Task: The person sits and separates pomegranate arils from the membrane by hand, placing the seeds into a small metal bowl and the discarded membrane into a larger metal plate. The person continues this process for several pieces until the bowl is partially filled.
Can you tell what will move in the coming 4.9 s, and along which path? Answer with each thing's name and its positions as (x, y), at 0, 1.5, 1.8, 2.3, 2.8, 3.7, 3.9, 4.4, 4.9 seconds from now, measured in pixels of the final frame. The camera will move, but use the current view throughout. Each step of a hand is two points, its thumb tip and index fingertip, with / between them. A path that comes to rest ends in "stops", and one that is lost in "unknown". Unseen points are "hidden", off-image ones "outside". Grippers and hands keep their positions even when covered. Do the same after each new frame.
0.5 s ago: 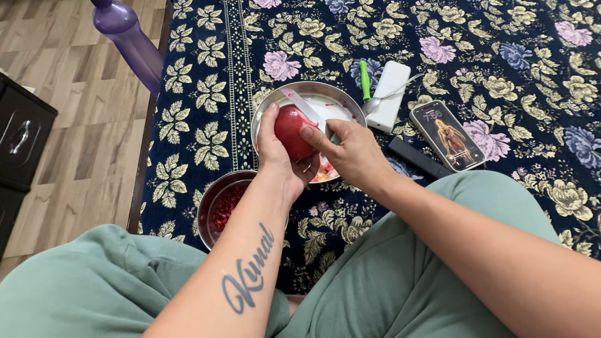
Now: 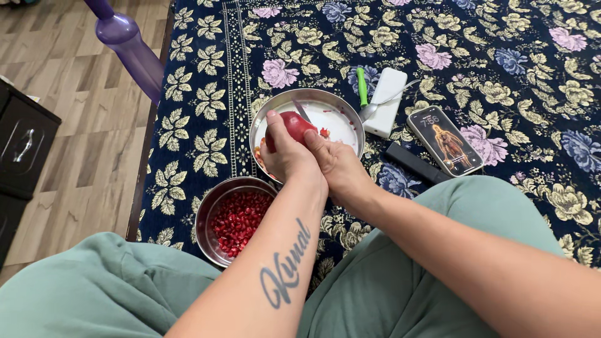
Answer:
red pomegranate: (292, 131) (297, 135) (295, 129) (299, 143) (301, 142) (295, 151) (297, 147) (298, 141) (300, 152)
knife with teal handle: (303, 114) (319, 119) (314, 112) (316, 121) (338, 147) (311, 132) (303, 126) (313, 119) (330, 123)
left hand: (271, 109)/(277, 125) (310, 142)/(308, 122) (325, 151)/(286, 107) (314, 164)/(285, 122) (309, 139)/(301, 124) (294, 147)/(290, 121) (303, 136)/(295, 121) (301, 125)/(292, 116) (295, 131)/(302, 123)
right hand: (311, 127)/(288, 149) (326, 125)/(339, 158) (326, 125)/(341, 162) (315, 141)/(316, 160) (330, 114)/(340, 150) (305, 154)/(315, 162) (309, 142)/(306, 159) (311, 136)/(303, 153) (317, 136)/(325, 150)

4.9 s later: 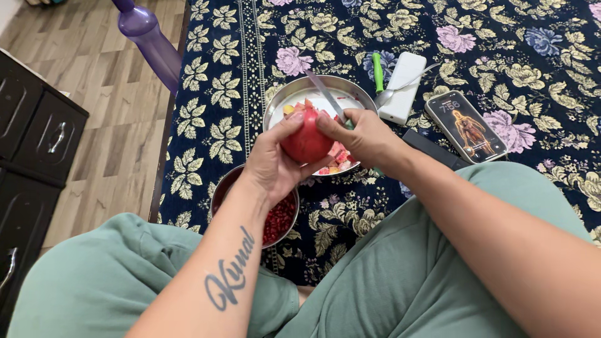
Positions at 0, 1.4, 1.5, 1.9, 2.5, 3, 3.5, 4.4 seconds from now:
red pomegranate: (306, 137) (299, 129) (301, 135) (312, 141) (209, 170) (208, 169) (253, 137) (304, 115)
knife with teal handle: (336, 108) (316, 113) (317, 111) (337, 97) (263, 161) (252, 165) (354, 96) (323, 90)
small pale piece of pomegranate peel: hidden hidden hidden (250, 197) (260, 194) (259, 187) hidden hidden
left hand: (299, 115)/(308, 109) (304, 122)/(299, 110) (309, 126)/(302, 112) (317, 126)/(305, 123) (216, 150)/(194, 156) (203, 150)/(197, 160) (261, 133)/(232, 119) (307, 96)/(316, 102)
right hand: (322, 121)/(333, 137) (323, 117)/(336, 151) (318, 119)/(322, 157) (331, 97)/(338, 131) (262, 206)/(269, 187) (260, 190)/(267, 181) (345, 107)/(350, 109) (301, 140)/(332, 103)

